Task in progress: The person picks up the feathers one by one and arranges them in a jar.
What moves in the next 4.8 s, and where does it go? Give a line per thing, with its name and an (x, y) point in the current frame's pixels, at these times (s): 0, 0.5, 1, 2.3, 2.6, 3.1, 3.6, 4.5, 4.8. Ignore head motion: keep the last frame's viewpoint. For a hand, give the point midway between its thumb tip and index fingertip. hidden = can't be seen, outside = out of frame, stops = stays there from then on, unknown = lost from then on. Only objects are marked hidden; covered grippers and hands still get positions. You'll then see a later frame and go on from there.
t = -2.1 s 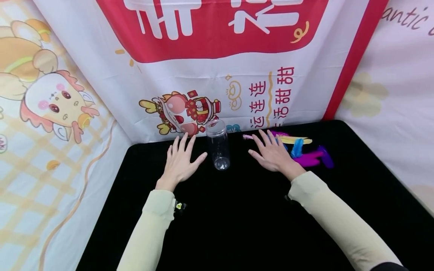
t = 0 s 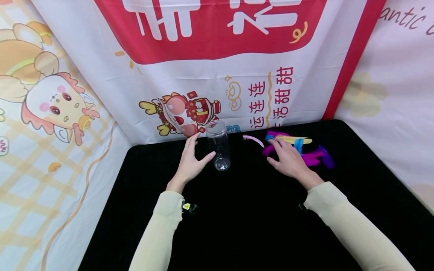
left hand: (204, 142) (207, 141) (210, 141) (214, 140) (215, 140) (216, 140) stops
right hand: (264, 149) (271, 150) (277, 152) (295, 157) (297, 156) stops

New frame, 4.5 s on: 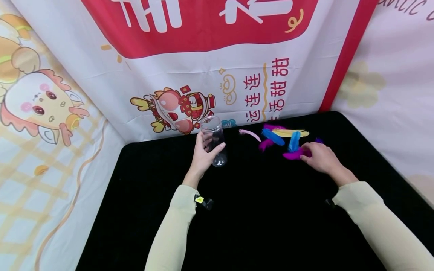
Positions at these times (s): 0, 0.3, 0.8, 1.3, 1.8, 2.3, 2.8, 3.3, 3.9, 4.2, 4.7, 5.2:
magenta feather: (296, 155) (296, 155) (298, 155) (298, 155) (300, 155) (299, 154) (299, 156) (298, 156) (294, 156) (290, 155) (279, 152) (269, 149)
right hand: (296, 152) (296, 152) (296, 153) (296, 155) (296, 156) (293, 154) (292, 154) (290, 154) (285, 153) (281, 152) (272, 148) (265, 146)

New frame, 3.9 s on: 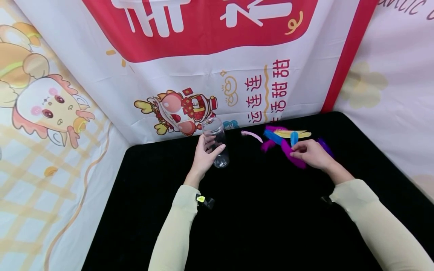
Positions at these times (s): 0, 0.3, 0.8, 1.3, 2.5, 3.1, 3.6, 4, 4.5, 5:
magenta feather: (292, 155) (288, 154) (278, 151) (270, 147) (260, 143) (254, 141) (251, 137) (247, 133) (244, 125) (238, 118)
right hand: (286, 153) (283, 152) (273, 148) (266, 146) (255, 141) (250, 138) (245, 133) (243, 130) (240, 123) (234, 115)

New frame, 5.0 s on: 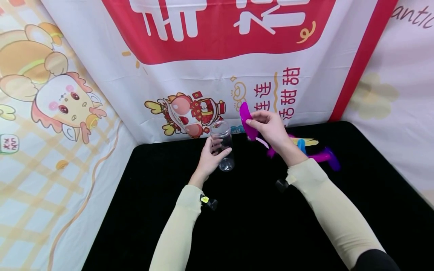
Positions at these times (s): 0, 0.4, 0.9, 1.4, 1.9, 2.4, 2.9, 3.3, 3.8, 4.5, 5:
magenta feather: (248, 122) (242, 115) (235, 108) (230, 103) (224, 105) (224, 105) (226, 113) (229, 115) (227, 118) (225, 155) (225, 155)
right hand: (243, 119) (238, 113) (231, 107) (226, 102) (221, 103) (221, 104) (224, 112) (227, 115) (224, 119) (226, 123) (232, 124)

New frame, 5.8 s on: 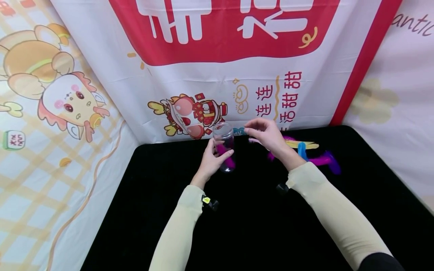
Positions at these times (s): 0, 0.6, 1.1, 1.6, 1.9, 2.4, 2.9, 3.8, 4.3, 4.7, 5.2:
right hand: (241, 128) (251, 129) (261, 130) (266, 132) (266, 134) (271, 138) (275, 140) (282, 147) (290, 150) (294, 152) (299, 153)

